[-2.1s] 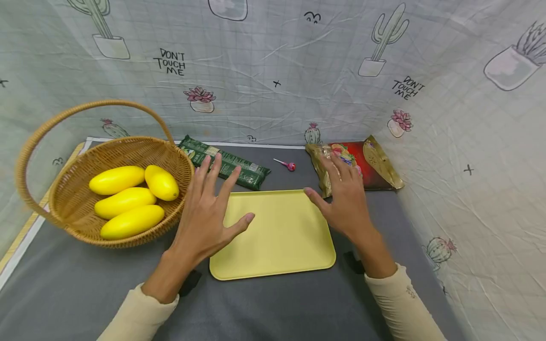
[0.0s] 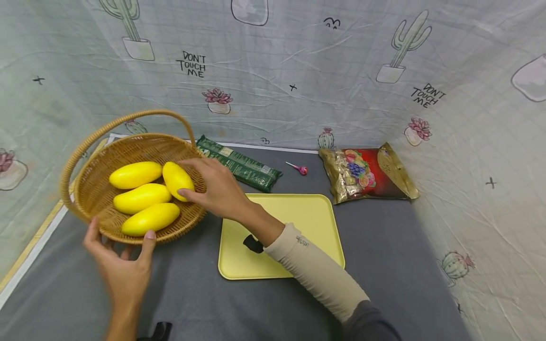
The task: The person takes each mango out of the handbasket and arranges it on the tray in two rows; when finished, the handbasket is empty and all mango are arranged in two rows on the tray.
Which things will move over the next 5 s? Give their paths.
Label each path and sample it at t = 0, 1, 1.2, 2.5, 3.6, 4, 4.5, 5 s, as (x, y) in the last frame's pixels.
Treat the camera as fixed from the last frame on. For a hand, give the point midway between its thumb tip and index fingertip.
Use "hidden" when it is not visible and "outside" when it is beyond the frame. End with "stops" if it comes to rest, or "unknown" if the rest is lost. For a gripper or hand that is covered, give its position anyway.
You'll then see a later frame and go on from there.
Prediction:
yellow mango: (178, 181) (176, 184) (176, 185) (202, 171) (253, 198) (253, 201) (252, 205) (248, 205)
right hand: (175, 177) (166, 180) (168, 180) (203, 171) (252, 198) (252, 203) stops

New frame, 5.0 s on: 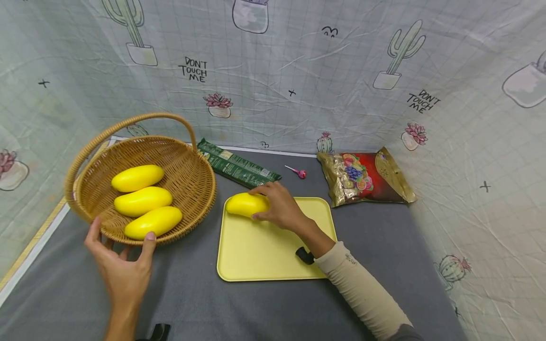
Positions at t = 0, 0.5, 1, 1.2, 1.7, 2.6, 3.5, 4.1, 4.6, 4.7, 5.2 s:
yellow mango: (154, 223) (154, 223) (154, 223) (154, 223) (154, 223) (153, 225) (158, 214) (173, 192) (209, 182) (217, 181) (258, 185)
right hand: (248, 207) (245, 204) (211, 193) (191, 195) (155, 210) (147, 225) (155, 213) (172, 191) (209, 182) (217, 181) (257, 186)

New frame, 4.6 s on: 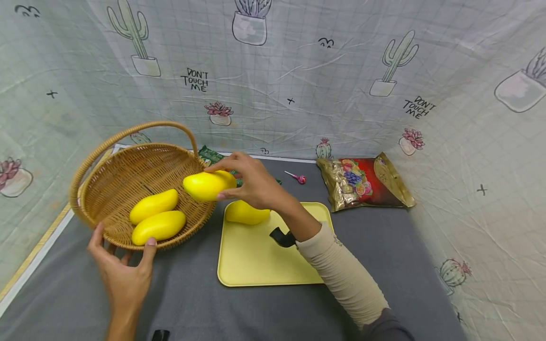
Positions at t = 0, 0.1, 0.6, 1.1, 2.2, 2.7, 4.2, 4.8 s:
yellow mango: (209, 186) (217, 185) (257, 189) (287, 199) (299, 210) stops
right hand: (209, 186) (217, 186) (257, 190) (286, 199) (297, 209) (294, 203) (163, 214) (149, 223)

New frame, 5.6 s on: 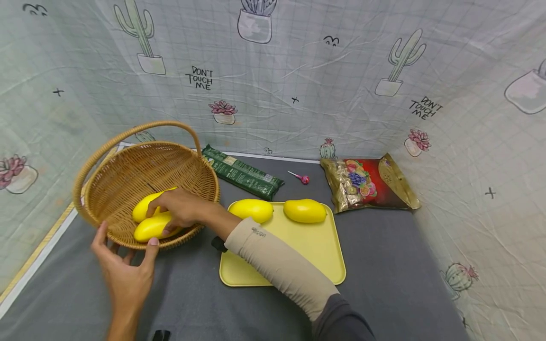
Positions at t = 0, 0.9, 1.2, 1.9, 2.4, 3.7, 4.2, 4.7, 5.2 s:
yellow mango: (159, 225) (174, 199) (192, 193) (234, 201) (249, 218) (244, 238) (238, 244) stops
yellow mango: (153, 205) (153, 205) (153, 205) (153, 205) (153, 205) (153, 205) (153, 205) (153, 205) (165, 221)
right hand: (152, 228) (169, 199) (186, 194) (227, 203) (243, 221) (236, 239) (219, 221) (175, 211) (156, 213)

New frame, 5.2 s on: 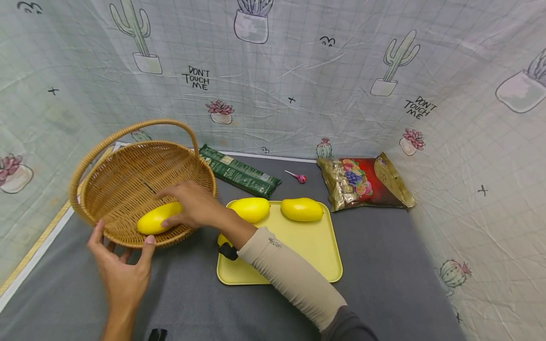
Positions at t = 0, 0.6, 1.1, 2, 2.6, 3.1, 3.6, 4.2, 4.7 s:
yellow mango: (162, 218) (159, 219) (159, 220) (161, 201) (180, 194) (213, 200) (260, 206) (290, 222) (297, 231)
left hand: (124, 228) (125, 228) (125, 228) (125, 228) (124, 228) (123, 228) (123, 227) (120, 224) (115, 220)
right hand: (153, 212) (148, 218) (150, 219) (154, 201) (175, 195) (209, 199) (254, 207) (286, 223) (293, 232)

